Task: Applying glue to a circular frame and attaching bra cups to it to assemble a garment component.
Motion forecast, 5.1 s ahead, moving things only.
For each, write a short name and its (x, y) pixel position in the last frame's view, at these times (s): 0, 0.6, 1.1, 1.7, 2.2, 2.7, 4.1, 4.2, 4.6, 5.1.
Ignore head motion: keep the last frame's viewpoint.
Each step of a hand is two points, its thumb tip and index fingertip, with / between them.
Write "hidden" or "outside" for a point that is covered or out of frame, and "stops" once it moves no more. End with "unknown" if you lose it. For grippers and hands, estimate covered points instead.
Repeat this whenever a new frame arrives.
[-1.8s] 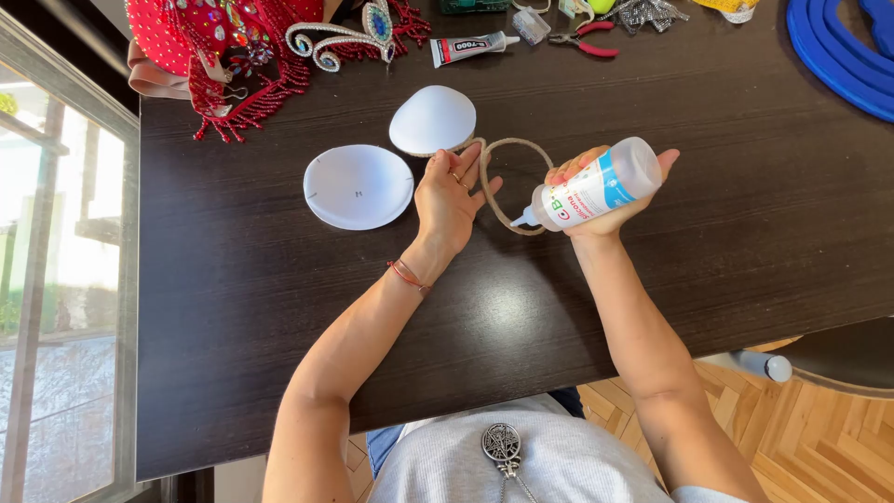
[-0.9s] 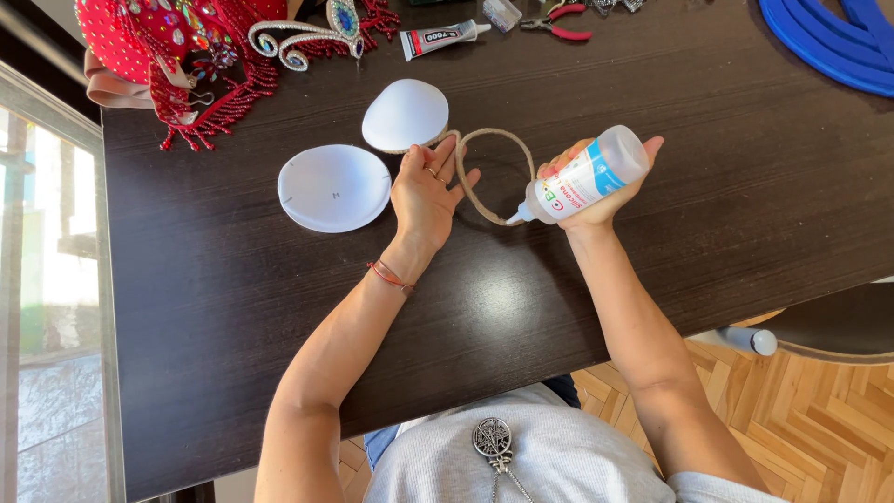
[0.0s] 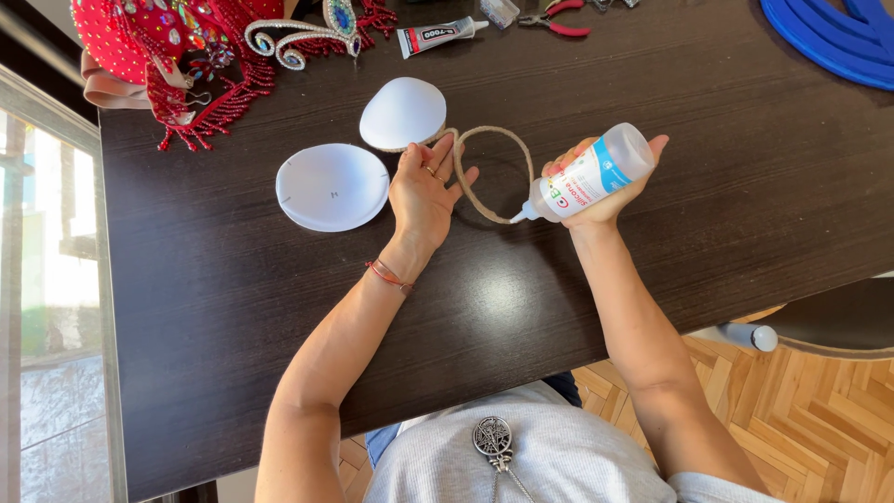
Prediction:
clear liquid silicone glue bottle: (590, 176) (596, 171) (599, 169) (603, 162) (603, 156) (609, 148) (613, 122) (612, 119) (613, 116) (617, 110)
right hand: (667, 161)/(583, 156) (673, 157)/(586, 152) (673, 150)/(588, 145) (681, 145)/(593, 138) (681, 140)/(595, 133) (691, 133)/(605, 121) (695, 109)/(616, 100) (695, 107)/(616, 99) (697, 106)/(625, 94) (702, 105)/(631, 84)

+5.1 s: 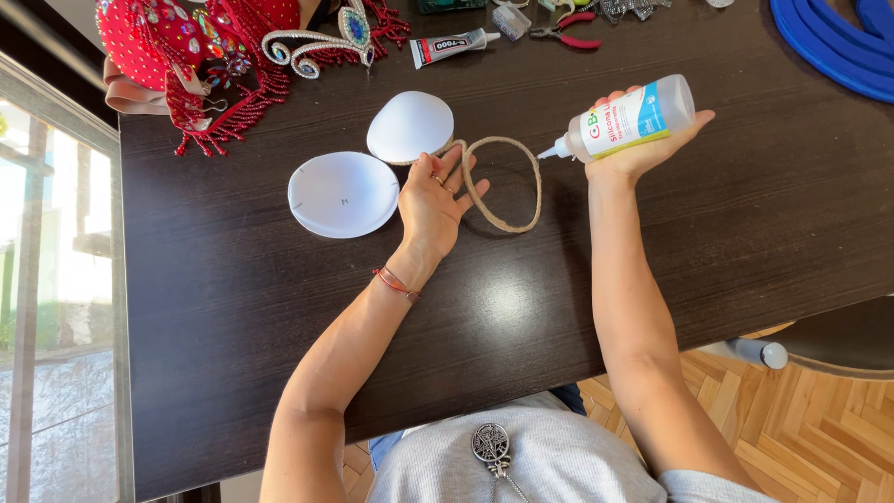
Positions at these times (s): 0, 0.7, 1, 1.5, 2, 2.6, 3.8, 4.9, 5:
clear liquid silicone glue bottle: (627, 120) (590, 96) (616, 40) (562, 39) (536, 78) (513, 76) (538, 97) (518, 106) (520, 102)
left hand: (425, 157)/(439, 171) (426, 154)/(438, 169) (434, 153)/(452, 151) (462, 161)/(468, 165) (463, 162)/(465, 163) (469, 173)/(472, 168) (430, 146)/(446, 157) (446, 163)/(450, 143) (454, 178)/(449, 152)
right hand: (714, 117)/(642, 95) (674, 26)/(579, 76) (744, 9)/(613, 8) (666, 2)/(552, 4) (628, 37)/(527, 44) (597, 14)/(496, 49) (507, 123)/(543, 44) (495, 134)/(534, 61) (496, 131)/(537, 59)

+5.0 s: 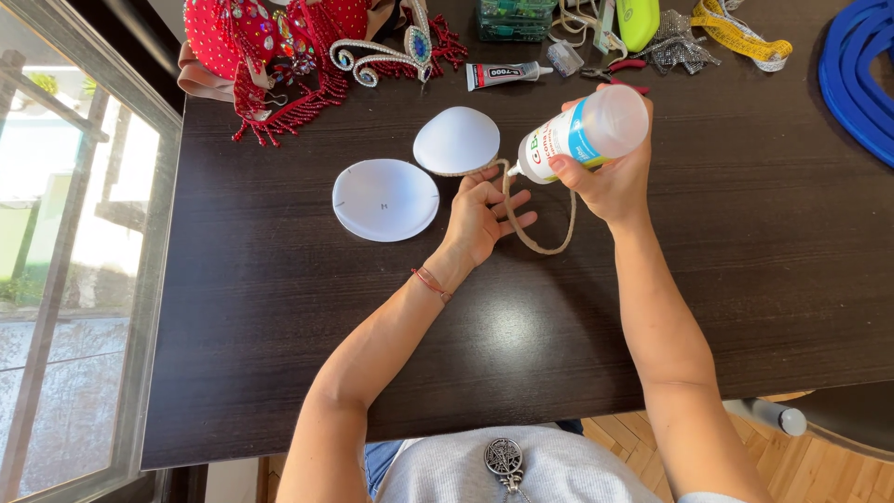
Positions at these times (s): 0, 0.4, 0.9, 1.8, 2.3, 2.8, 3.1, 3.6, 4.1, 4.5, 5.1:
clear liquid silicone glue bottle: (581, 136) (578, 135) (576, 133) (579, 137) (580, 141) (606, 135) (609, 157) (646, 139) (630, 150) (674, 131) (680, 134)
beige two-loop bra frame with one white cup attached: (501, 162) (500, 163) (501, 163) (501, 163) (504, 172) (508, 175) (511, 175) (515, 181) stops
left hand: (499, 198)/(496, 172) (489, 191)/(496, 169) (472, 174)/(458, 194) (415, 130)/(359, 105) (500, 168)/(500, 162) (507, 176)/(499, 177) (506, 178)/(496, 180) (506, 182)/(493, 185) (507, 185)/(495, 187) (507, 173)/(502, 190) (506, 172)/(501, 187)
right hand: (554, 159)/(603, 98) (552, 158)/(599, 94) (551, 157)/(597, 92) (542, 161)/(596, 94) (544, 164)/(598, 96) (572, 154)/(637, 88) (577, 186)/(641, 109) (607, 164)/(683, 91) (594, 175)/(663, 98) (652, 147)/(717, 87) (655, 151)/(728, 87)

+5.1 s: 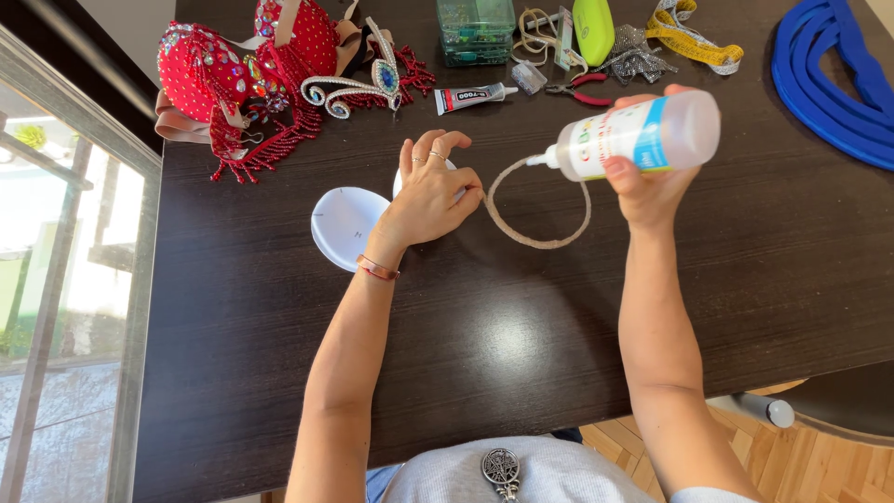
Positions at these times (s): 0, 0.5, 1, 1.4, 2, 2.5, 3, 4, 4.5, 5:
clear liquid silicone glue bottle: (633, 138) (623, 142) (654, 133) (669, 128) (684, 134) (683, 147) (666, 165) (609, 190) (593, 191) (601, 192)
beige two-loop bra frame with one white cup attached: (485, 196) (484, 195) (485, 195) (481, 193) (473, 184) (469, 179) (465, 177) (474, 184) (484, 191) (481, 189)
left hand: (477, 186)/(475, 201) (475, 186)/(473, 203) (476, 186)/(474, 203) (472, 184)/(469, 201) (462, 179)/(460, 191) (458, 173)/(454, 187) (455, 169)/(451, 183) (463, 184)/(455, 191) (474, 189)/(466, 198) (473, 188)/(462, 195)
right hand: (611, 155)/(671, 91) (595, 165)/(649, 103) (633, 148)/(694, 90) (649, 141)/(709, 86) (661, 147)/(713, 87) (663, 162)/(707, 96) (641, 190)/(690, 117) (576, 227)/(632, 132) (557, 231)/(621, 135) (567, 228)/(631, 135)

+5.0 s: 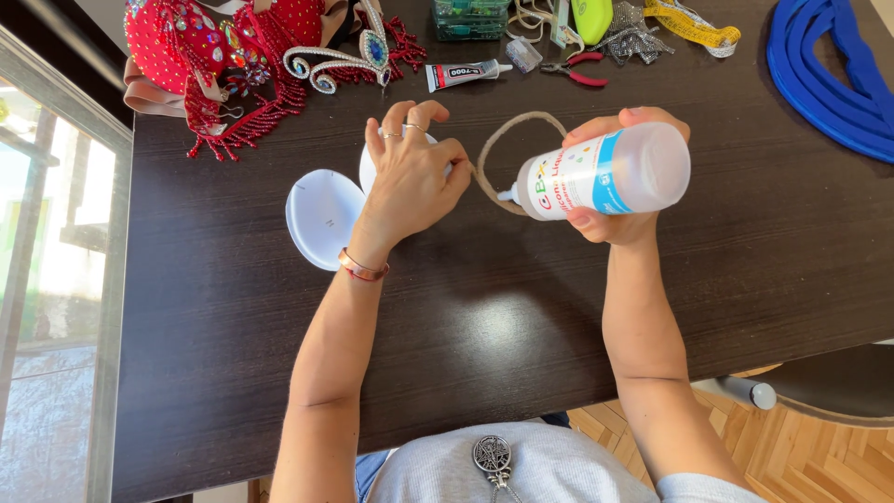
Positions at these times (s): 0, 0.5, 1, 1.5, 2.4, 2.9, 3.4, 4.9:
clear liquid silicone glue bottle: (599, 175) (653, 162) (708, 135) (719, 120) (703, 129) (656, 149) (604, 178) (636, 151)
beige two-loop bra frame with one white cup attached: (475, 170) (463, 159) (461, 159) (469, 171) (482, 184) (488, 184) (486, 181) (472, 169)
left hand: (465, 169)/(454, 176) (452, 152)/(449, 166) (449, 152)/(446, 168) (458, 161)/(453, 179) (471, 171)/(466, 188) (477, 173)/(471, 191) (474, 180)/(461, 187) (462, 160)/(455, 180)
right hand: (563, 212)/(633, 116) (622, 202)/(684, 108) (677, 160)/(751, 84) (691, 140)/(776, 68) (680, 152)/(765, 81) (628, 176)/(711, 98) (570, 221)/(642, 116) (597, 187)/(683, 108)

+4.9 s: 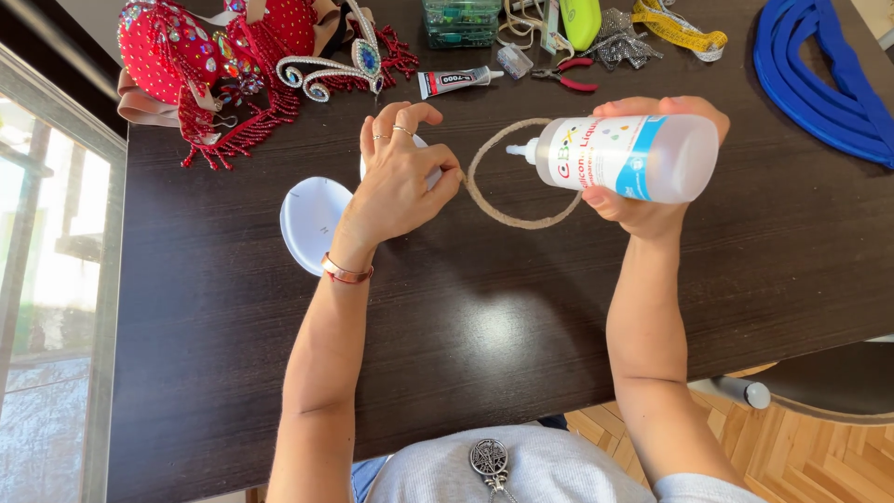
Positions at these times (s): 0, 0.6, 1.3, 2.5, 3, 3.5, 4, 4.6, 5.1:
clear liquid silicone glue bottle: (622, 155) (737, 104) (592, 103) (498, 142) (507, 140) (507, 140) (507, 140) hidden hidden
beige two-loop bra frame with one white cup attached: (465, 175) (459, 168) (449, 162) (455, 163) (429, 163) (397, 117) (453, 107) (439, 124) (439, 143)
left hand: (455, 166)/(449, 185) (448, 164)/(445, 179) (437, 157)/(438, 170) (449, 165)/(448, 166) (431, 145)/(448, 153) (389, 113)/(419, 104) (424, 188)/(416, 206) (462, 158)/(470, 162) (463, 168)/(473, 173)
right hand: (587, 191)/(669, 113) (683, 113)/(804, 66) (560, 112)/(603, 76) (486, 167)/(464, 96) (446, 167)/(442, 177) (487, 149)/(477, 158) (557, 137)/(548, 122) (545, 146)/(560, 115) (461, 141)/(463, 126)

